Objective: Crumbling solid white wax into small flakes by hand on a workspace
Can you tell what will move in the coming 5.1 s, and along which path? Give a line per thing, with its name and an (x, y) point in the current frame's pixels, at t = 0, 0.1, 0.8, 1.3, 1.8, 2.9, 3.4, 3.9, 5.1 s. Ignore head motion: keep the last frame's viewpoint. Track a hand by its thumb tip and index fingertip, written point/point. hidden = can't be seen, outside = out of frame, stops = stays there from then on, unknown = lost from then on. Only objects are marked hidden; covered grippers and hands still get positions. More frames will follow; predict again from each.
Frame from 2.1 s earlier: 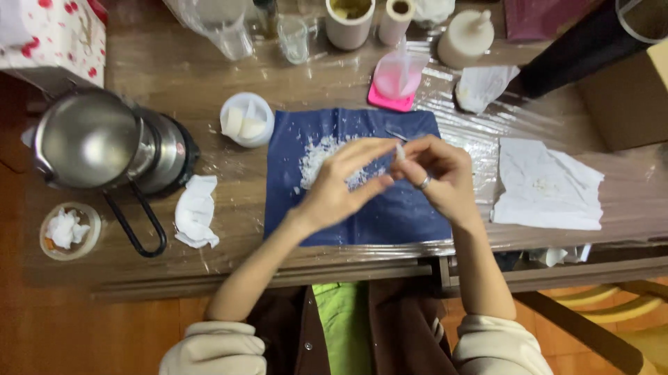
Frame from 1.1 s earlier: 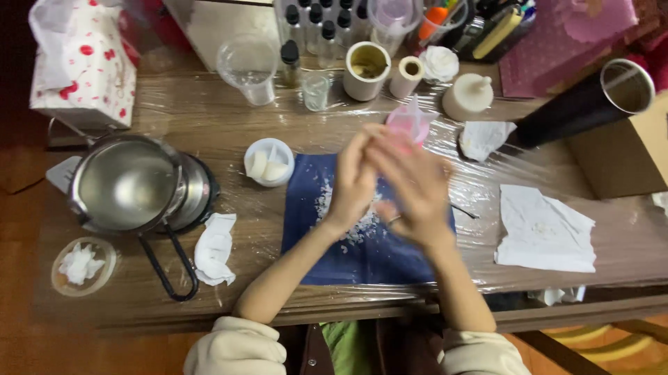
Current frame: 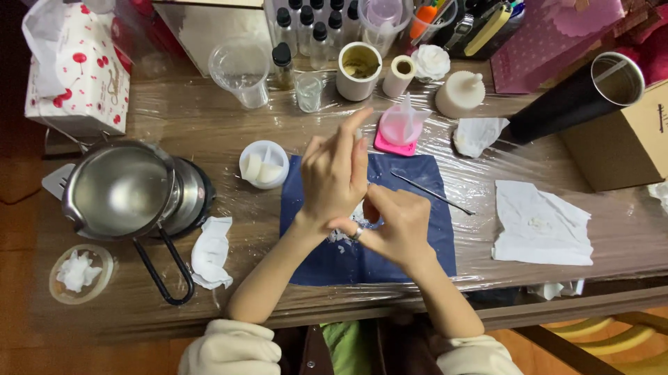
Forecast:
small white wax piece: (358, 134) (355, 135) (348, 126) (347, 131) hidden (353, 149) (356, 162) (359, 176) (378, 180)
thin metal carving tool: (432, 193) (432, 193) (432, 193) (432, 193) (402, 186) hidden (379, 136) (382, 146) hidden
left hand: (364, 139)/(373, 107) (360, 141)/(368, 108) (352, 138)/(362, 112) (351, 135)/(371, 141) (349, 139)/(373, 149) (354, 152)/(378, 142) (358, 170)/(354, 111) (376, 199)/(352, 123) (371, 193)/(380, 169)
right hand: (331, 223)/(364, 216) (336, 218)/(363, 221) (366, 215)/(376, 220) (420, 215)/(420, 206) (421, 183)/(427, 182) (403, 161)/(399, 166) (398, 182)/(394, 149) (388, 180)/(367, 161) (394, 185)/(371, 169)

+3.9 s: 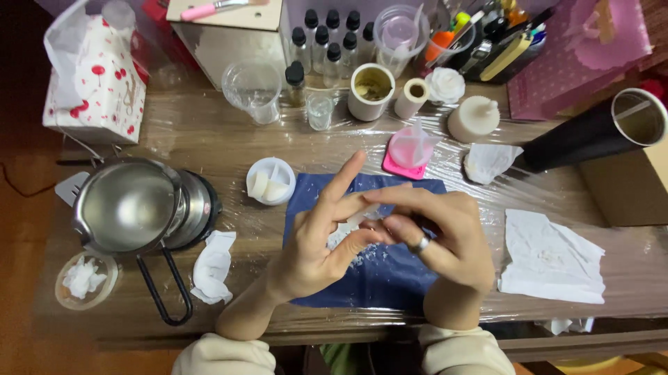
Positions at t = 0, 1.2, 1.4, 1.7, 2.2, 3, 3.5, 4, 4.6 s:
small white wax piece: (362, 214) (380, 223) (380, 220) (372, 217) (373, 225) (370, 220) (374, 227) (368, 220) (371, 215)
thin metal carving tool: (380, 220) hidden hidden (401, 261) (426, 259) (427, 265) (441, 252) (447, 234) (447, 261)
left hand: (378, 238)/(357, 161) (373, 235)/(383, 213) (375, 233)/(380, 211) (374, 230)/(372, 204) (374, 241)/(371, 216) (374, 235)/(373, 202) (380, 240)/(380, 210) (376, 237)/(373, 201) (380, 232)/(374, 199)
right hand: (391, 219)/(372, 198) (397, 225)/(374, 207) (405, 219)/(376, 197) (386, 235)/(367, 195) (392, 228)/(372, 204) (389, 235)/(374, 187) (396, 224)/(374, 193) (394, 212)/(368, 184) (392, 230)/(374, 180)

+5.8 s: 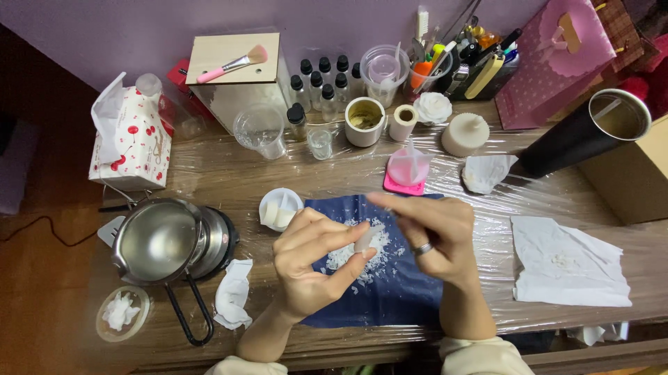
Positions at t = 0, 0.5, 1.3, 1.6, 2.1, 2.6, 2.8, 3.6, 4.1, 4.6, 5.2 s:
small white wax piece: (364, 240) (359, 236) (352, 239) (351, 239) (347, 227) (354, 228) (351, 230) (346, 222) (349, 228) (356, 227) (359, 240)
thin metal carving tool: (370, 243) (369, 247) (366, 242) (367, 239) (357, 248) (364, 235) (369, 223) (349, 241) (363, 223) (361, 240) (362, 247)
left hand: (371, 244)/(364, 225) (364, 243)/(354, 226) (363, 242)/(348, 234) (362, 243)/(347, 236) (348, 226)/(340, 218) (353, 225)/(347, 221) (357, 225)/(349, 224) (343, 226)/(339, 222) (355, 232)/(346, 222) (360, 234)/(351, 226) (367, 249)/(357, 228)
right hand: (403, 215)/(372, 199) (379, 245)/(359, 208) (387, 237)/(354, 212) (394, 243)/(355, 211) (366, 247)/(347, 203) (366, 237)/(356, 193) (377, 226)/(356, 194) (352, 243)/(346, 191) (370, 230)/(351, 202) (370, 240)/(350, 198) (384, 235)/(355, 211)

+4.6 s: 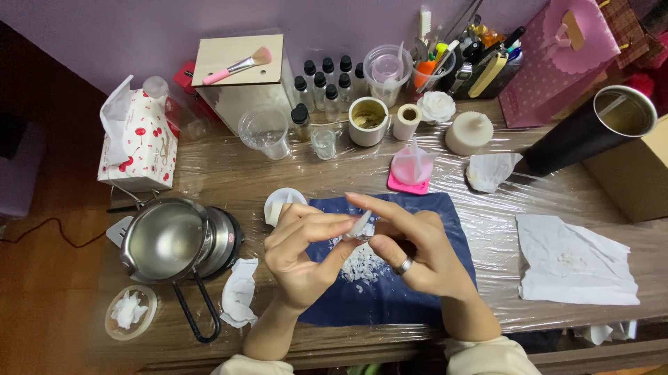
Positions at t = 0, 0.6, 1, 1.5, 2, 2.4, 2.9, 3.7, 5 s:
small white wax piece: (359, 225) (362, 238) (354, 235) (360, 245) (359, 250) (360, 240) (362, 245) (363, 252) (361, 239)
thin metal carving tool: (364, 237) (365, 245) (366, 250) (376, 251) (379, 244) (378, 247) (377, 252) hidden (379, 247)
left hand: (363, 233)/(354, 224) (370, 247)/(360, 226) (370, 253)/(359, 232) (371, 254)/(365, 239) (366, 256)/(365, 242) (373, 256)/(363, 232) (376, 264)/(365, 239) (372, 260)/(367, 242) (373, 252)/(363, 231)
right hand: (373, 238)/(353, 197) (386, 233)/(358, 210) (373, 251)/(354, 209) (382, 249)/(359, 226) (385, 248)/(364, 233) (387, 245)/(362, 217) (383, 253)/(359, 224) (398, 238)/(369, 232) (386, 243)/(362, 215)

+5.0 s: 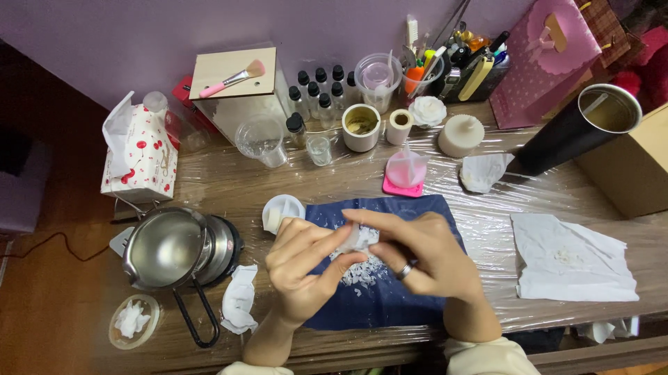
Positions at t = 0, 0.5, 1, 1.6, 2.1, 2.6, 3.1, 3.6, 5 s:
small white wax piece: (351, 239) (348, 241) (341, 253) (333, 258) (318, 230) (311, 227) (327, 234) (347, 239) (347, 237)
thin metal carving tool: (368, 246) (364, 251) hidden hidden hidden (365, 217) (399, 227) (424, 234) (407, 228)
left hand: (363, 251)/(352, 231) (363, 252)/(350, 233) (364, 254)/(345, 246) (362, 257)/(342, 255) (306, 222)/(324, 234) (298, 218)/(320, 214) (338, 222)/(338, 215) (353, 235)/(357, 225) (355, 235)/(357, 231)
right hand: (376, 243)/(351, 215) (369, 250)/(349, 219) (392, 255)/(346, 234) (398, 260)/(346, 243) (395, 243)/(355, 212) (363, 230)/(375, 231) (368, 229)/(361, 224) (366, 232)/(371, 238) (368, 241)/(363, 236)

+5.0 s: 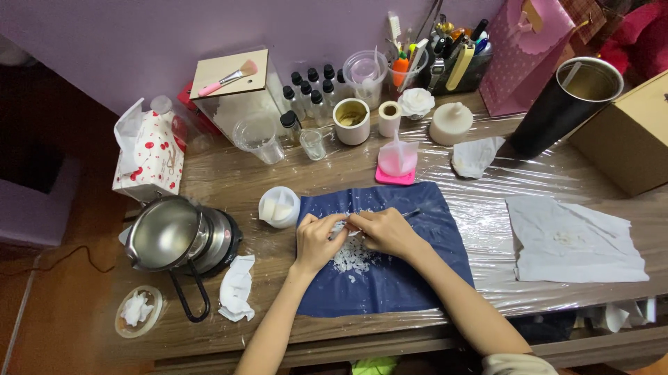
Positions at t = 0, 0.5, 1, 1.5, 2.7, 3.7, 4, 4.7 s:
thin metal carving tool: (397, 218) (391, 217) (391, 221) (375, 211) (385, 218) stops
left hand: (345, 225)/(347, 221) (339, 217)/(343, 216) (335, 219)/(336, 217) (336, 215)/(333, 202) (332, 215)/(337, 215) (344, 222)/(347, 215) (340, 220)/(342, 219) (344, 223)/(346, 213)
right hand: (360, 232)/(354, 227) (364, 230)/(354, 225) (363, 235)/(350, 228) (365, 213)/(363, 209) (354, 212)/(363, 217) (360, 233)/(348, 220) (364, 229)/(357, 223) (353, 225)/(352, 218)

